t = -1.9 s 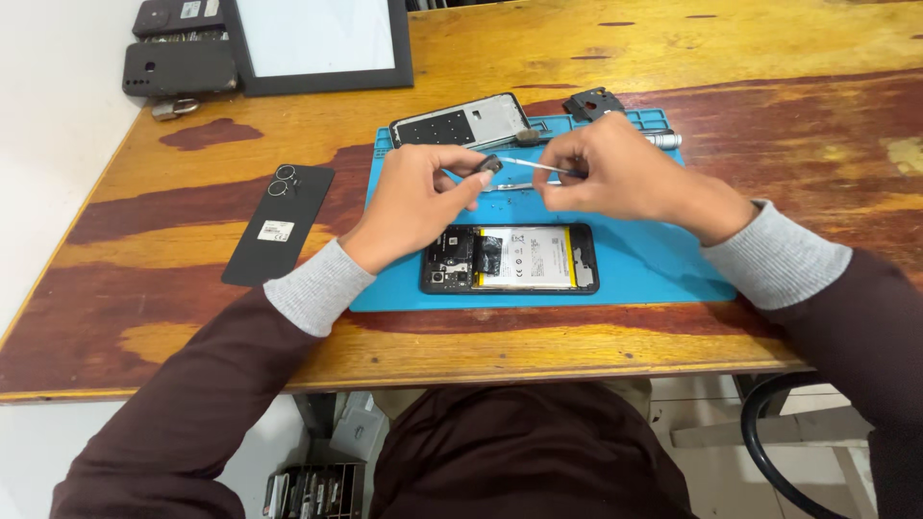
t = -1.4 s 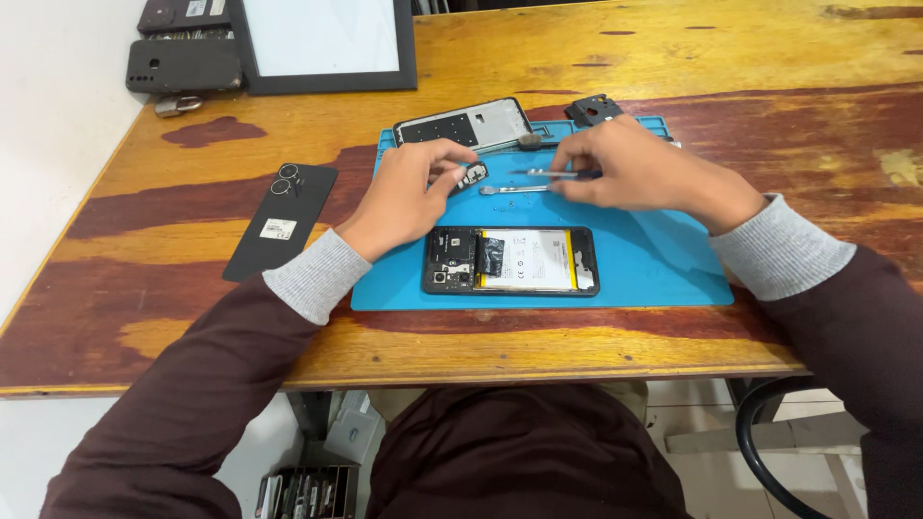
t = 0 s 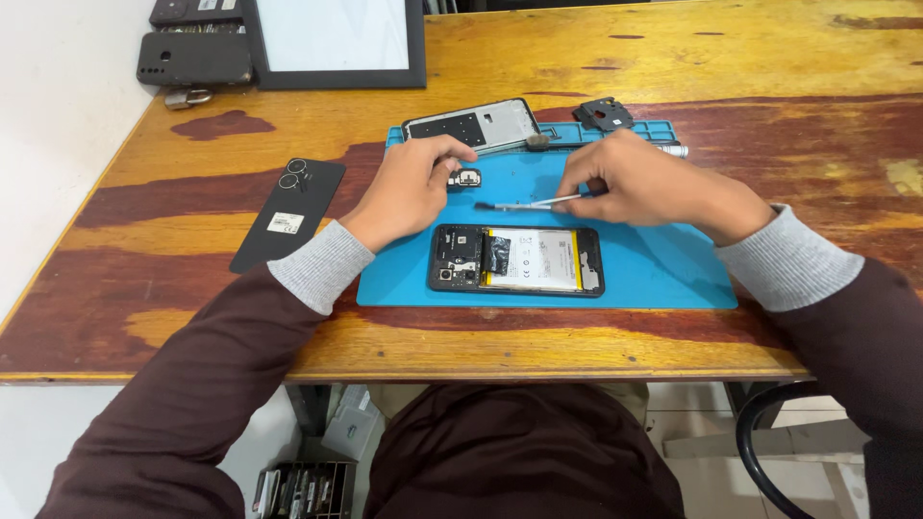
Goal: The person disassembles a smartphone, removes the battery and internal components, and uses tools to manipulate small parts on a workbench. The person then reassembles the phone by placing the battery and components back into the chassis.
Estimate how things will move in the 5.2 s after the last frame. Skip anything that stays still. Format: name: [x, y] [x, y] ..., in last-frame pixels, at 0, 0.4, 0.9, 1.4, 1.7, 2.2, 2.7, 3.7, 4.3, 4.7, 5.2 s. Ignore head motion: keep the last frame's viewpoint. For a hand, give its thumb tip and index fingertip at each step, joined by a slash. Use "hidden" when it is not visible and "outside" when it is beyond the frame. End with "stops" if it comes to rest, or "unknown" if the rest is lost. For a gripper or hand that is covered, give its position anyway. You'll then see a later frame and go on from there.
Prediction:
small black speaker module: [460, 179] [453, 171] [454, 169] [448, 158] [445, 153] [424, 137] [443, 152] [436, 166] [462, 204] [462, 209] [440, 200]
thin blue-handled pick tool: [574, 196] [573, 180] [563, 199] [559, 192] [545, 191] [539, 181] [603, 116] [517, 216] [514, 213] [535, 214] [508, 206]
flat metal spudger: [531, 206] [533, 187] [526, 208] [518, 204] [504, 198] [497, 186] [573, 134] [555, 143] stops
left hand: [453, 159]/[472, 154] [445, 151]/[462, 145] [444, 152]/[458, 146] [434, 143]/[451, 137] [431, 137]/[450, 131] [409, 130]/[435, 122] [437, 138]/[459, 139] [476, 165]/[468, 171] [491, 238]/[475, 219] [488, 222]/[489, 214] [462, 217]/[456, 209]
right hand: [563, 212]/[559, 206] [567, 195]/[562, 188] [560, 213]/[553, 203] [553, 207]/[544, 200] [541, 205]/[531, 194] [534, 192]/[528, 183] [595, 132]/[602, 107] [551, 216]/[513, 213] [535, 217]/[518, 211] [573, 216]/[553, 208] [550, 210]/[524, 202]

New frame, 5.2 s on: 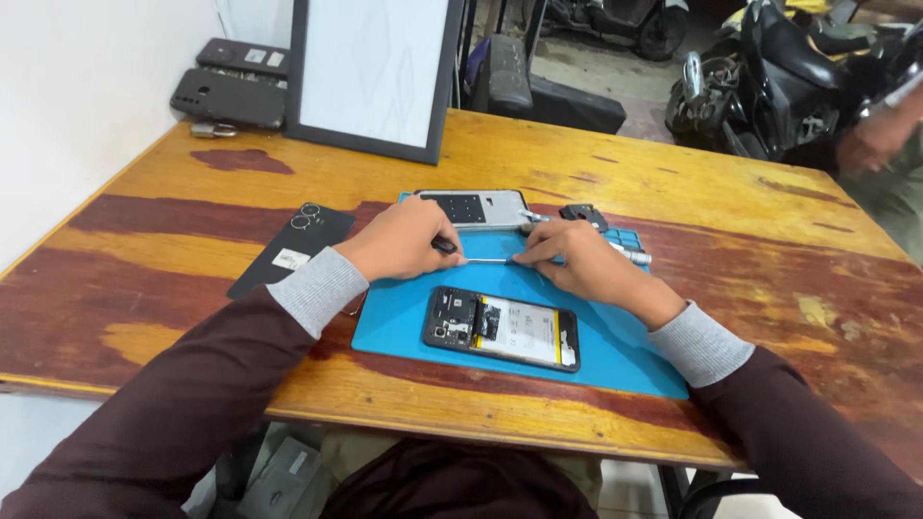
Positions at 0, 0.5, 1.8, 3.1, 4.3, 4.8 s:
small black speaker module: [443, 245] [430, 210] [423, 199] [430, 197] hidden hidden
thin blue-handled pick tool: [502, 261] [489, 253] [603, 227] [590, 235] [485, 214] [478, 200]
left hand: [461, 263]/[455, 256] [446, 216]/[448, 209] [457, 222]/[430, 183] [452, 215]/[439, 195] [448, 176]/[412, 196] [418, 195]/[407, 196]
right hand: [538, 271]/[516, 260] [520, 268]/[504, 257] [613, 221]/[611, 221] [600, 252]/[595, 239] [496, 225]/[490, 216] [491, 209]/[489, 197]

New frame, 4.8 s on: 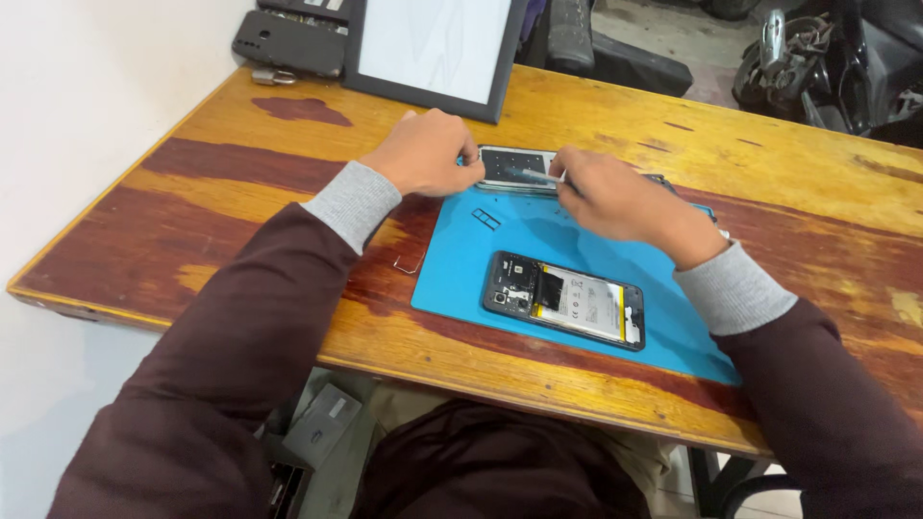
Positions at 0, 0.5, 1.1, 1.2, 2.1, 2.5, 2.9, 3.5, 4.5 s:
thin blue-handled pick tool: [542, 177] [548, 204] [669, 190] [674, 199] [708, 253] [709, 253] [709, 253] hidden hidden
silver precision screwdriver: [716, 227] [716, 227] [716, 227] [716, 227] [716, 227] [710, 230] [731, 207] [760, 197] [827, 196]
left hand: [477, 169]/[465, 170] [480, 152]/[463, 166] [483, 185]/[473, 182] [485, 190]/[479, 180] [525, 189]/[515, 187] [524, 123]/[507, 135] [596, 264]/[584, 261] [580, 198]/[573, 220] [577, 199]/[570, 225]
right hand: [555, 188]/[554, 175] [544, 213]/[521, 203] [682, 197]/[687, 199] [684, 202]/[683, 194] [698, 247]/[698, 230] [702, 243]/[705, 237] [707, 212]/[708, 205] [639, 207]/[643, 191] [643, 219]/[647, 206]

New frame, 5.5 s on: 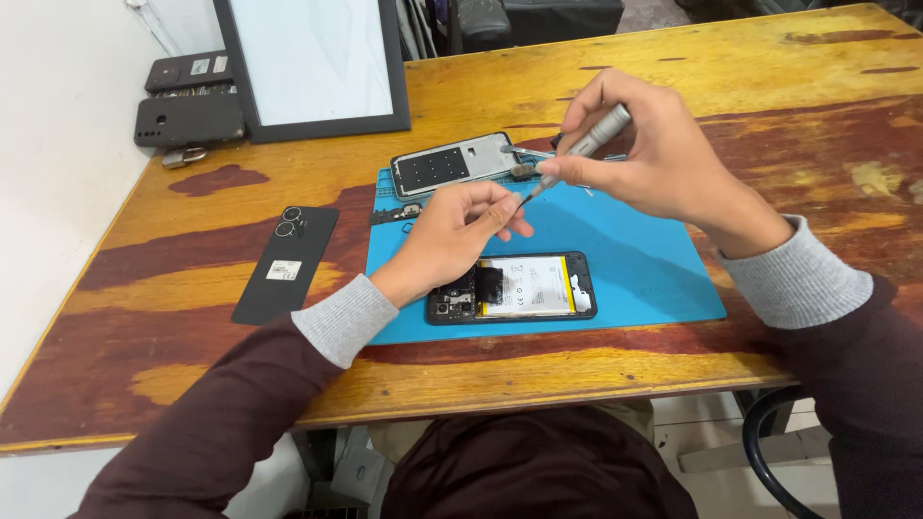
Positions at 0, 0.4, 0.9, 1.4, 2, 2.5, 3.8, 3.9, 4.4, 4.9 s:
silver precision screwdriver: [583, 148] [601, 171] [595, 179] [590, 190] [590, 189] [587, 199] [589, 224] [589, 227] [590, 227] [579, 250]
left hand: [517, 204]/[525, 219] [554, 193]/[564, 243] [554, 195]/[562, 217] [553, 201]/[565, 246] [551, 196]/[564, 244] [554, 213]/[569, 265] [558, 237]/[567, 277] [556, 233]/[567, 257] [502, 167]/[558, 185] [427, 121]/[446, 147]
right hand: [551, 168]/[571, 131] [579, 190]/[586, 155] [574, 203]/[579, 162] [574, 213]/[577, 174] [574, 205]/[578, 175] [568, 216]/[571, 189] [579, 246]/[559, 233] [569, 233]/[546, 234] [583, 190]/[554, 191] [560, 281]/[548, 269]

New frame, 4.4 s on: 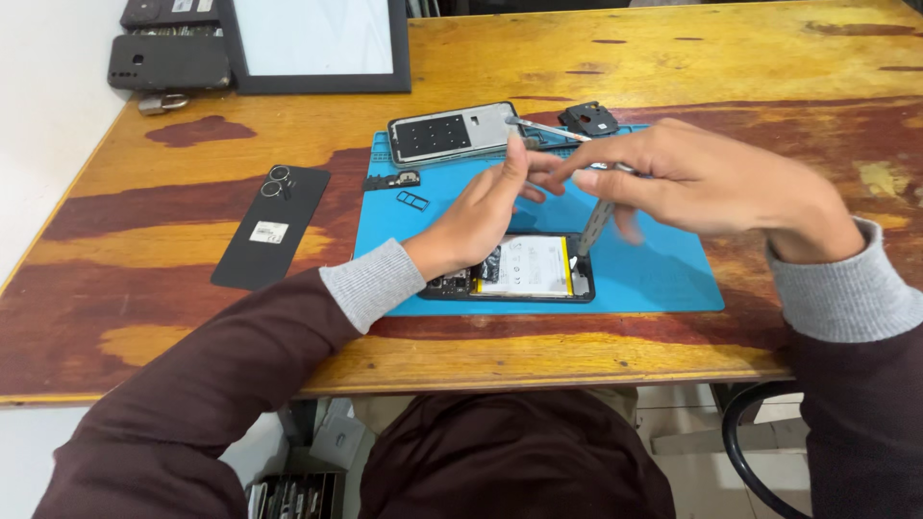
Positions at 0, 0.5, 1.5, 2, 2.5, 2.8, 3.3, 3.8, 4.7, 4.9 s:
silver precision screwdriver: [598, 216] [589, 239] [583, 236] [593, 220] [615, 200] [640, 183] [643, 154] [640, 154] stops
left hand: [516, 146]/[568, 170] [440, 91]/[455, 121] [531, 281]/[528, 252] [559, 295]/[555, 270] [567, 274]/[558, 267] [551, 263]/[560, 249] [524, 247]/[530, 225] [506, 202]/[504, 205] [506, 222]/[488, 204] [501, 295]/[484, 240]
right hand: [596, 177]/[563, 176] [568, 269]/[555, 256] [554, 271]/[529, 240] [592, 246]/[553, 192] [620, 217]/[587, 187] [633, 203]/[617, 180] [636, 170]/[632, 150] [628, 171]/[616, 141] stops

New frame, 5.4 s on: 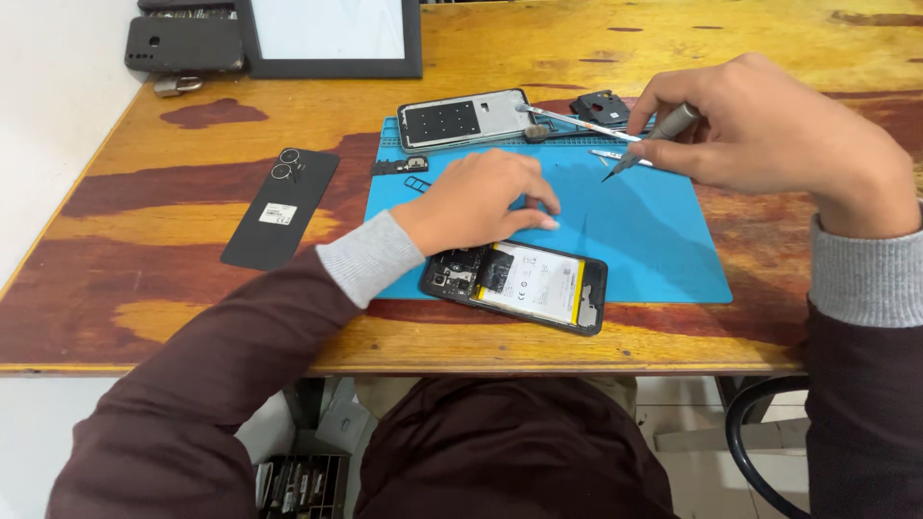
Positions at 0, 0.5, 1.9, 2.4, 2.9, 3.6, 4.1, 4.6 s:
silver precision screwdriver: [653, 140] [649, 114] [600, 135] [600, 135] [600, 136] [600, 139] [640, 148] [625, 191]
left hand: [555, 227]/[553, 208] [549, 158]/[539, 176] [525, 133]/[529, 169] [527, 136]/[529, 171] [527, 136]/[528, 174] [531, 145]/[531, 180] [569, 191]/[568, 221] [574, 217]/[586, 268]
right hand: [643, 159]/[639, 126] [630, 121]/[635, 98] [591, 149]/[590, 125] [592, 149]/[591, 125] [592, 151]/[591, 129] [590, 153]/[591, 131] [628, 149]/[623, 125] [621, 198]/[606, 178]

